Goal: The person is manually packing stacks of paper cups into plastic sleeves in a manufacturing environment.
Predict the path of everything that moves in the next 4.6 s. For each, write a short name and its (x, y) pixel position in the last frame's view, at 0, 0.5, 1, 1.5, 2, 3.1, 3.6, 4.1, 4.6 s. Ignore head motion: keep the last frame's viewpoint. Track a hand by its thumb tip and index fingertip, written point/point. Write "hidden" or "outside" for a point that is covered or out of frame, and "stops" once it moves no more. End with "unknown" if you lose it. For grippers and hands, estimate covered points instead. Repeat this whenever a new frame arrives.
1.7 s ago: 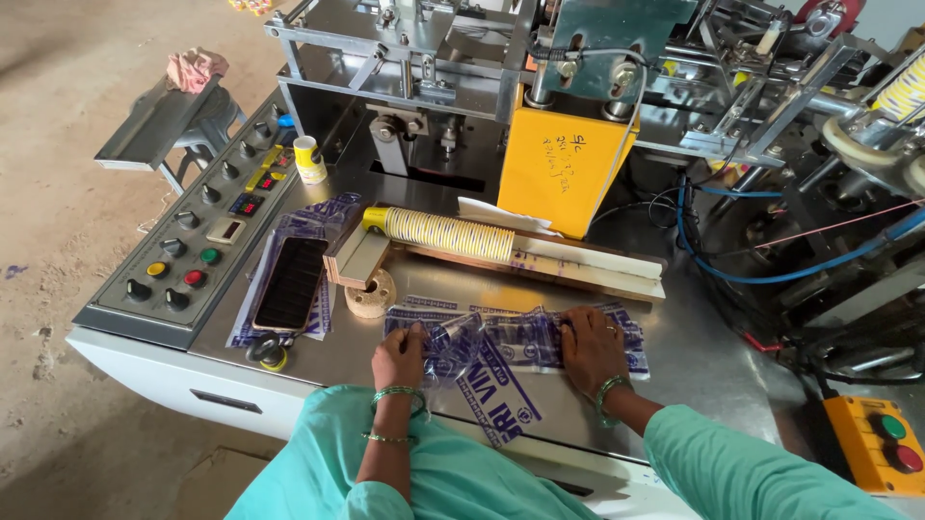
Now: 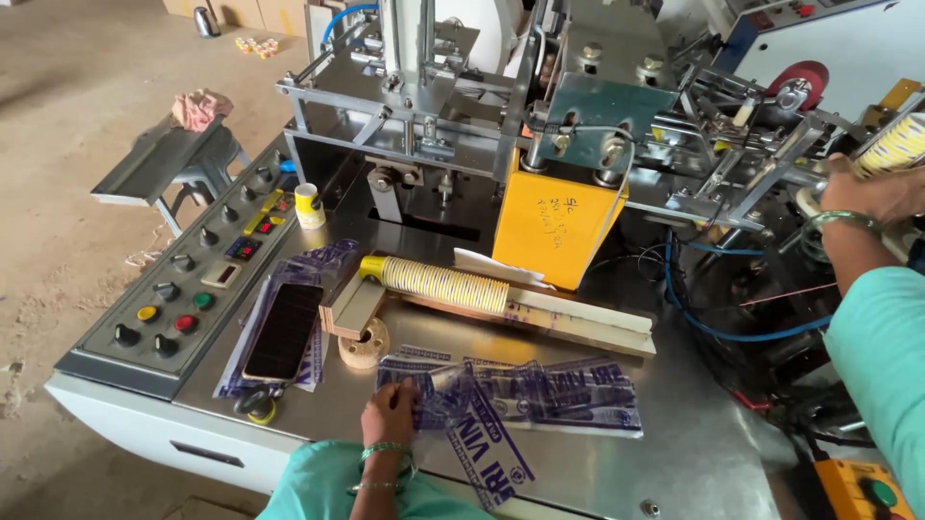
short stack of yellow paper cups: (895, 144) (870, 136) (829, 122) (540, 310) (535, 310) (520, 315) (520, 315) (524, 315) (528, 315)

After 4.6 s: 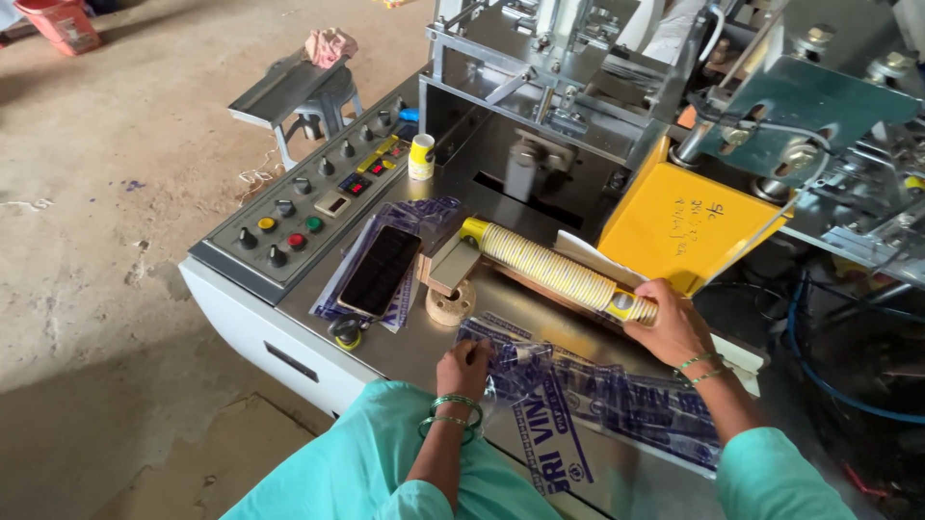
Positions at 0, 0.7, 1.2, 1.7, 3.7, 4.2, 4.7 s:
long stack of yellow paper cups: (538, 263) (538, 263) (538, 264) (523, 269) (480, 414) hidden hidden
short stack of yellow paper cups: (632, 306) (645, 311) (678, 332) stops
clear plastic sleeve with blue print: (543, 413) (544, 413) (544, 413) (534, 407) (480, 412) outside (533, 480)
right hand: (626, 324)/(642, 292) (638, 318)/(647, 296) (592, 299)/(606, 278) (546, 256)/(524, 258) (559, 443)/(555, 416) unknown

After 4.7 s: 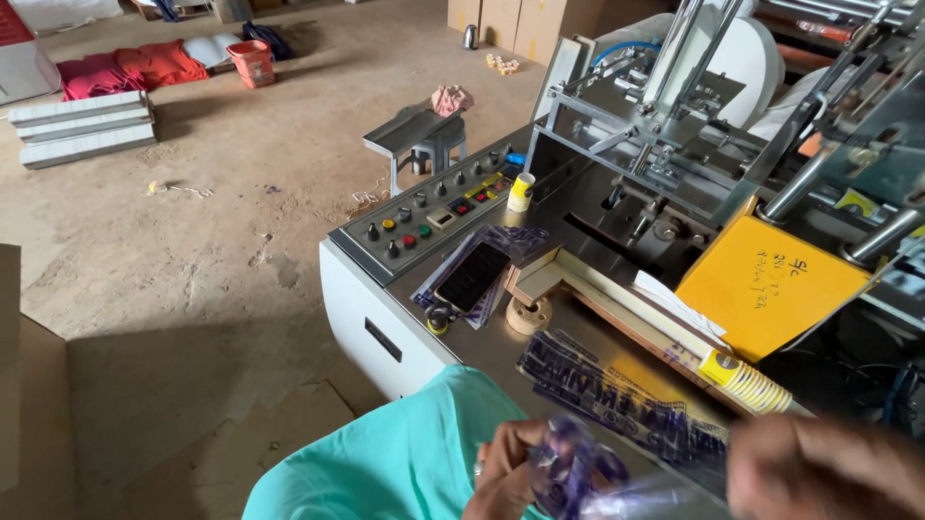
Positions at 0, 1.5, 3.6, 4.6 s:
long stack of yellow paper cups: hidden (629, 483) outside hidden
clear plastic sleeve with blue print: (585, 477) (619, 454) outside hidden
left hand: (552, 485)/(538, 466) (615, 411)/(613, 391) outside (576, 466)/(574, 461)

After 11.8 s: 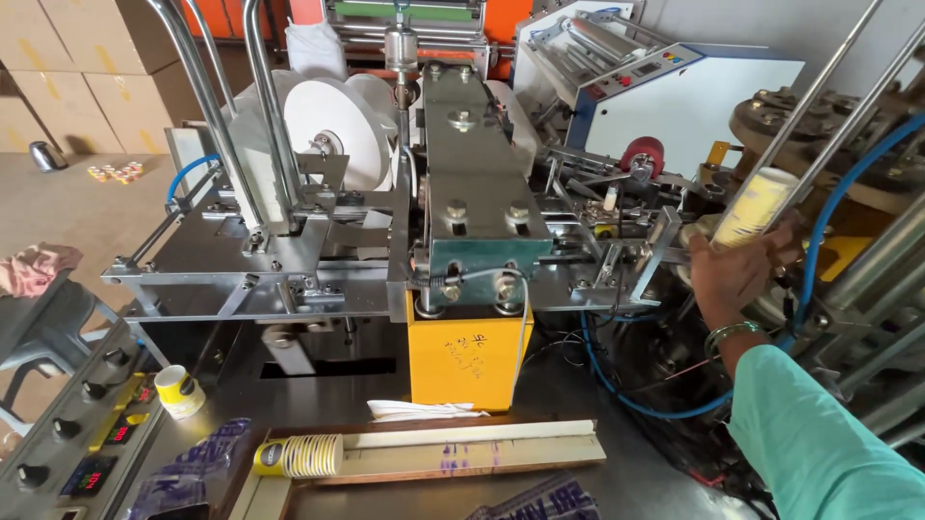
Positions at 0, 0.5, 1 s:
stack of yellow paper cups: (754, 208) (847, 95) (736, 204)
right hand: (693, 238)/(791, 228) (733, 185)/(796, 137) (706, 267)/(719, 219)

